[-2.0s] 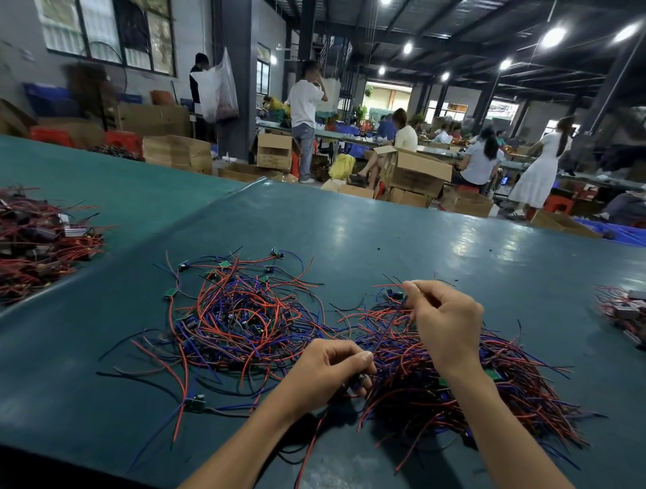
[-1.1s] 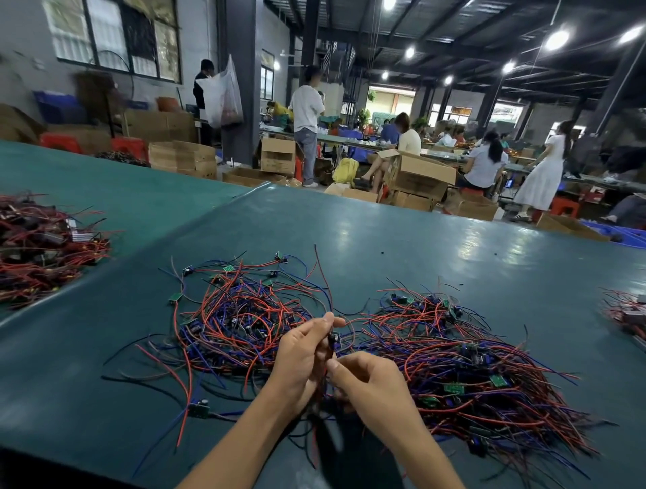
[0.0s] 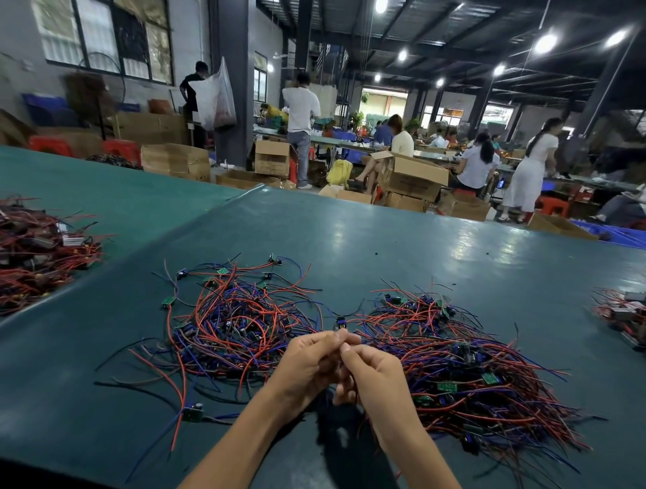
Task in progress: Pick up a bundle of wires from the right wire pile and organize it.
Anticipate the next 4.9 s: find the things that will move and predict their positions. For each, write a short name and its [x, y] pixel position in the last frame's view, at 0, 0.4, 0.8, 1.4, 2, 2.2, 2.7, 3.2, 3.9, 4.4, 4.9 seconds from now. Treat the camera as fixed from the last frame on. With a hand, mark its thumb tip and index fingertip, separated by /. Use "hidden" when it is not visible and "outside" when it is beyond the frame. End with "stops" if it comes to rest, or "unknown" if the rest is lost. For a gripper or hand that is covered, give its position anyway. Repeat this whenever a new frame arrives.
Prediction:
small circuit board with red, blue and black wires: [341, 324] [325, 319] [321, 317] [319, 310] [358, 337] [370, 333] [366, 327] [366, 331] [365, 333] [438, 312] [477, 341]
left hand: [350, 334]/[360, 348] [330, 325]/[341, 342] [326, 324]/[339, 339] [325, 313]/[332, 332] [354, 345]/[366, 348] [355, 338]/[361, 353] [351, 347]/[353, 347] [355, 355]/[348, 355] [347, 349]/[356, 359] [352, 355]/[366, 349] [354, 348]/[363, 344]
right hand: [341, 347]/[333, 369] [338, 374]/[332, 400] [343, 401]/[340, 426] [344, 408]/[344, 435] [344, 332]/[353, 360] [356, 335]/[354, 355] [359, 353]/[360, 326] [364, 339]/[356, 325] [367, 324]/[349, 321] [433, 313]/[432, 323] [483, 335]/[480, 337]

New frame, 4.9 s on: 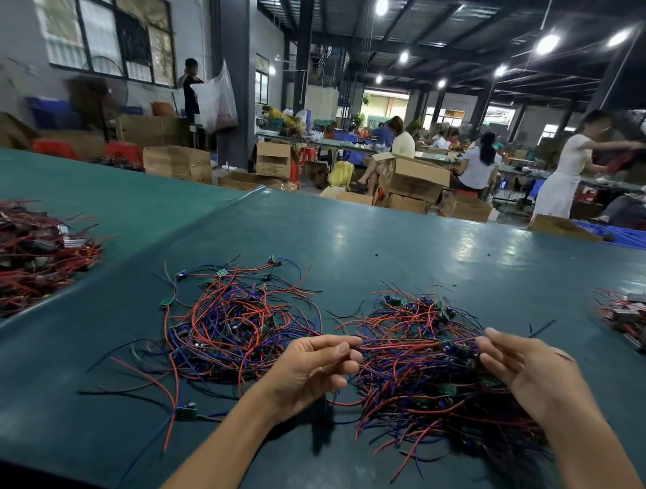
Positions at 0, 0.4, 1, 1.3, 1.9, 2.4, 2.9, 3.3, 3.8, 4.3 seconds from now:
small circuit board with red, blue and black wires: hidden hidden hidden hidden [270, 325] [286, 307] [334, 303] [336, 308] [301, 300] [339, 325]
left hand: [352, 349]/[361, 345] [354, 354]/[368, 337] [264, 316]/[260, 306] [255, 322]/[254, 318] [289, 268]/[292, 231] [310, 231]/[306, 195] [332, 273]/[330, 247] [325, 316]/[329, 306] [295, 310]/[305, 303] [341, 311]/[342, 333]
right hand: [482, 337]/[479, 339] [509, 338]/[506, 336] [412, 393]/[407, 379] [349, 438]/[344, 419] [360, 427]/[355, 403] [338, 348]/[346, 319] [328, 307]/[328, 301] [339, 310]/[324, 321] [347, 330]/[357, 316] [343, 315]/[342, 329]

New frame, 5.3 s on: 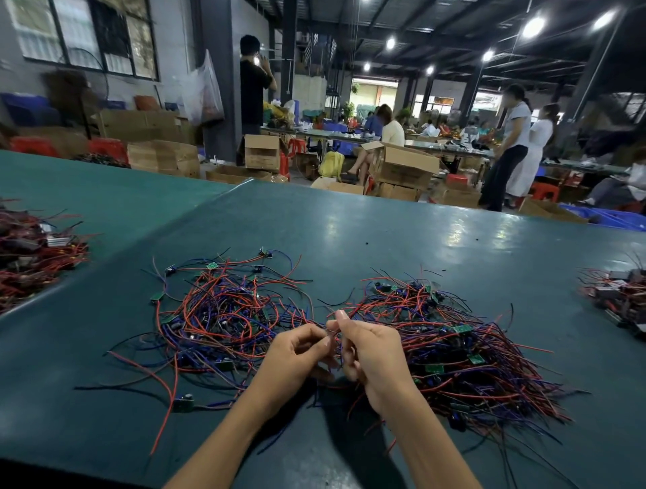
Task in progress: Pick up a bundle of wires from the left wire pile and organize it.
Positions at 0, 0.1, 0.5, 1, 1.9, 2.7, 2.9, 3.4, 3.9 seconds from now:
small circuit board with red, blue and black wires: [331, 348] [323, 350] [322, 350] [308, 329] [329, 321] [307, 287] [313, 287] [311, 274] [323, 294]
left hand: [330, 342]/[330, 350] [325, 343]/[327, 349] [326, 343]/[326, 350] [312, 321]/[318, 327] [338, 331]/[347, 344] [316, 295]/[324, 301] [313, 279]/[323, 281] [307, 269]/[329, 268] [323, 301]/[323, 301]
right hand: [337, 312]/[326, 329] [340, 308]/[328, 322] [357, 281]/[348, 295] [365, 279]/[364, 276] [329, 343]/[313, 358] [328, 358]/[318, 387] [337, 357]/[326, 386] [380, 344]/[326, 371] [378, 344]/[328, 376]

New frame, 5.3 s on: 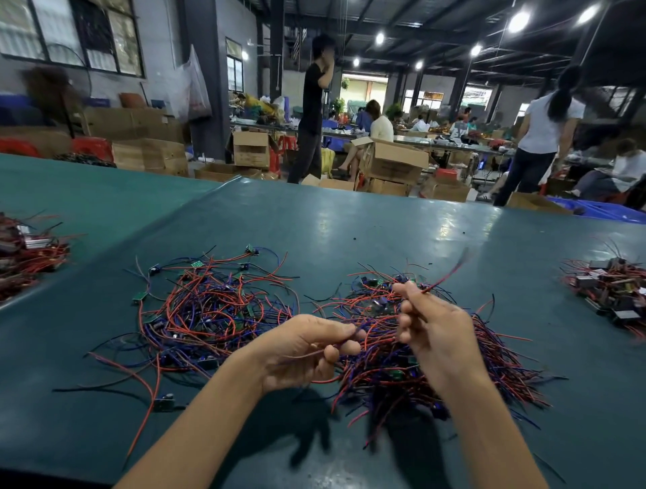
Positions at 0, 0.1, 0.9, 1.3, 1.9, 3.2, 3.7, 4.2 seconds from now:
small circuit board with red, blue and black wires: [408, 293] [424, 289] [443, 319] stops
small circuit board with red, blue and black wires: hidden hidden hidden hidden [247, 320] [246, 268] [262, 223] [268, 211]
left hand: [355, 333]/[364, 339] [364, 335]/[368, 338] [335, 316]/[338, 322] [244, 278]/[245, 277] [256, 314]/[255, 311] [264, 255]/[256, 247] [281, 232]/[250, 207] [276, 213]/[274, 203]
right hand: [403, 286]/[389, 289] [426, 283]/[413, 288] [505, 315]/[503, 311] [424, 300]/[418, 298] [287, 390]/[284, 384] [288, 391]/[287, 389] stops

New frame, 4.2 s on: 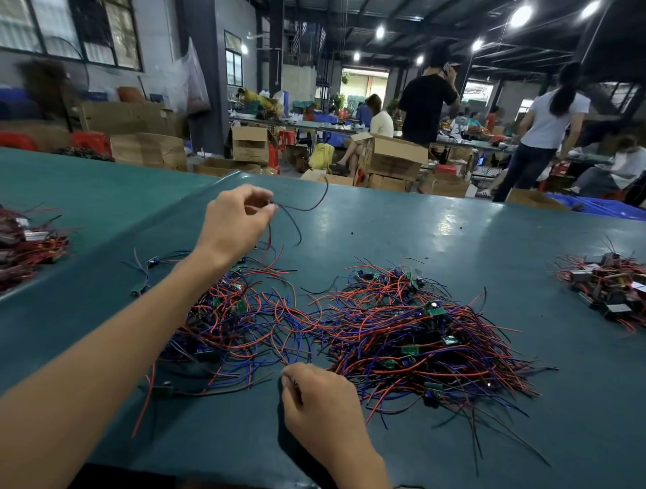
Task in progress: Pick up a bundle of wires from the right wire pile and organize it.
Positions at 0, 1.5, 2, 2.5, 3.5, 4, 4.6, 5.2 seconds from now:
small circuit board with red, blue and black wires: [264, 204] [310, 310] [311, 301] [312, 318] [310, 309] [316, 313] [321, 314] [307, 329]
left hand: [272, 206]/[270, 196] [310, 304]/[318, 300] [308, 305]/[308, 303] [325, 320]/[318, 316] [308, 308]/[313, 305] [314, 315]/[320, 321] [327, 316]/[326, 326] [316, 315]/[320, 320]
right hand: [282, 378]/[282, 380] [340, 294]/[338, 286] [323, 294]/[313, 308] [310, 306]/[318, 327] [322, 290]/[318, 300] [325, 294]/[324, 309] [329, 298]/[323, 313] [353, 261]/[351, 276]

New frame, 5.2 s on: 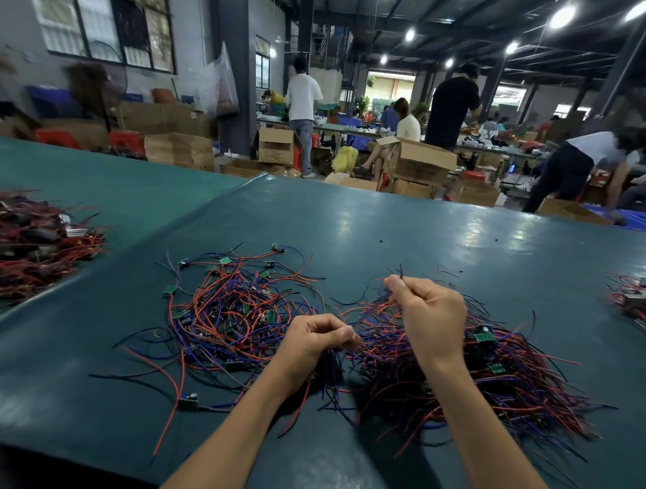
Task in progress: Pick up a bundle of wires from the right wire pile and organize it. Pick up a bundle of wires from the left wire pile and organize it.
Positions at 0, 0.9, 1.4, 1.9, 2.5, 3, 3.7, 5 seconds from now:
small circuit board with red, blue and black wires: [341, 345] [342, 348] [340, 350] [327, 326] [339, 328] [345, 319] [340, 302] [335, 308]
left hand: [351, 331]/[354, 337] [357, 333]/[353, 342] [357, 334]/[349, 344] [337, 312]/[340, 317] [341, 311]/[350, 316] [348, 313]/[361, 321] [339, 308]/[359, 322] [331, 299]/[347, 306]
right hand: [393, 275]/[390, 291] [400, 281]/[396, 285] [403, 282]/[402, 282] [386, 297]/[372, 313] [330, 341]/[328, 346] [340, 332]/[327, 342] [345, 324]/[337, 347] [410, 360]/[400, 361]

